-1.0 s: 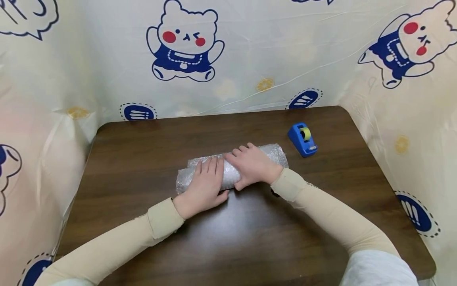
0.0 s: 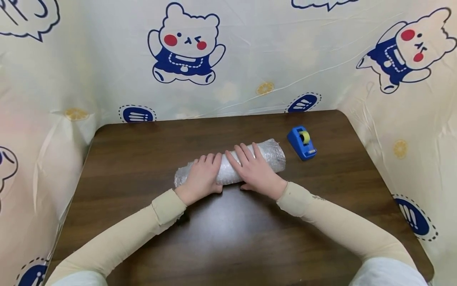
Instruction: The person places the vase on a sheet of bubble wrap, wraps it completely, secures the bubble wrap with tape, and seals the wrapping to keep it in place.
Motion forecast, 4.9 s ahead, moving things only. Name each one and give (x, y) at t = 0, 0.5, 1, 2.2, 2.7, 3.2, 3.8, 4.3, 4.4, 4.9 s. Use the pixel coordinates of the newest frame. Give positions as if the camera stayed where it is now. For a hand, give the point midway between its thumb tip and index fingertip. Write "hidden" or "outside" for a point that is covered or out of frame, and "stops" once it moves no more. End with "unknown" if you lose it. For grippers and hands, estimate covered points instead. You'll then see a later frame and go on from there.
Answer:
vase wrapped in bubble wrap: (230, 167) (231, 173) (231, 184) (230, 172) (231, 170) (231, 166) stops
left hand: (214, 171) (213, 176) (215, 185) (214, 174) (215, 172) (215, 166) stops
right hand: (227, 172) (227, 176) (228, 185) (225, 173) (228, 168) (227, 167) (225, 162) (225, 164) (226, 164) (229, 166)

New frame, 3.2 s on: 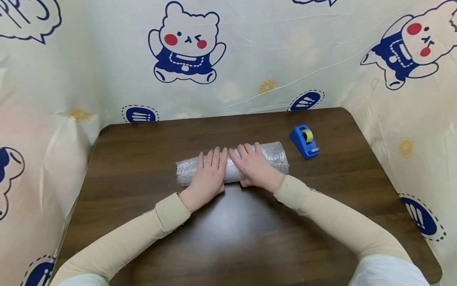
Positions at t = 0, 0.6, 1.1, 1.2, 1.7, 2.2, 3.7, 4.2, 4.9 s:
vase wrapped in bubble wrap: (233, 164) (232, 161) (232, 160) (232, 159) (232, 161) (232, 175) (232, 166) stops
left hand: (216, 165) (218, 166) (217, 163) (218, 162) (218, 164) (217, 176) (218, 166) (218, 160) (220, 168)

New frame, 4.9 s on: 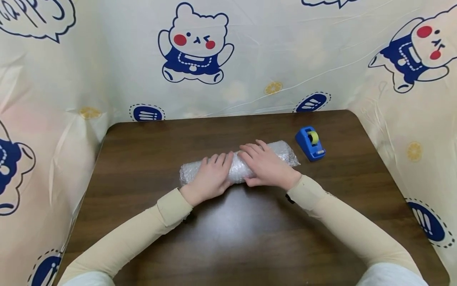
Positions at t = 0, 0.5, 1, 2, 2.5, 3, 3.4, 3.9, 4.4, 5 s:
left hand: (225, 168) (228, 169) (223, 164) (231, 157) (235, 165) (235, 162) (239, 157) (236, 143) (237, 159) (235, 165)
right hand: (234, 167) (235, 171) (233, 163) (233, 161) (237, 161) (240, 160) (242, 163) (242, 166) (241, 165) (253, 159)

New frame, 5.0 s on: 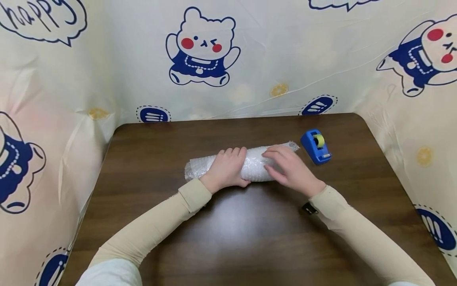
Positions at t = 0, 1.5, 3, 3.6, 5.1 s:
strip of clear tape: hidden (322, 148) (323, 154) (322, 159) (328, 152)
right hand: (258, 162) (318, 151) (322, 150) (320, 162) (330, 150)

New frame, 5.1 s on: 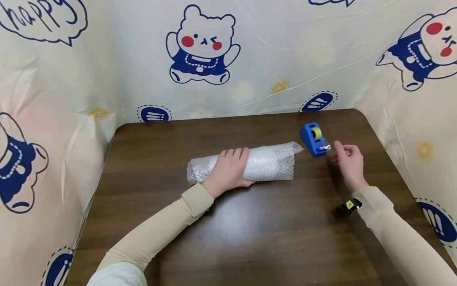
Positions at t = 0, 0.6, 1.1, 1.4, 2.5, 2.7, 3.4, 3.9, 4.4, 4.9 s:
strip of clear tape: (329, 148) (325, 145) (324, 149) (324, 150) (324, 157) (323, 158) (322, 159) (323, 159) (315, 143) (258, 131)
right hand: (331, 146) (320, 141) (320, 147) (320, 149) (319, 156) (319, 157) (319, 160) (320, 160) (310, 146) (256, 123)

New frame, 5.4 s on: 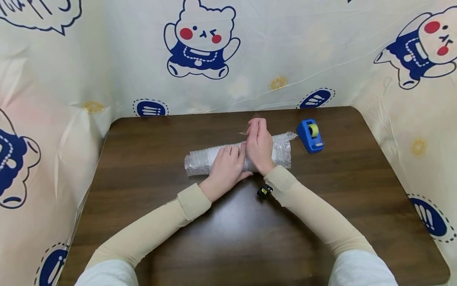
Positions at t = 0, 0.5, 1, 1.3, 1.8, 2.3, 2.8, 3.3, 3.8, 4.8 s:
strip of clear tape: (246, 131) (246, 134) (247, 133) (246, 130) (246, 127) (243, 132) (245, 137) (252, 126) (241, 139) (244, 148)
left hand: (241, 155) (233, 153) (231, 154) (232, 159) (231, 166) (231, 165) (231, 164) (232, 165) (231, 165) (235, 155)
right hand: (246, 120) (247, 122) (248, 123) (243, 127) (242, 135) (241, 141) (241, 140) (247, 121) (235, 140) (241, 150)

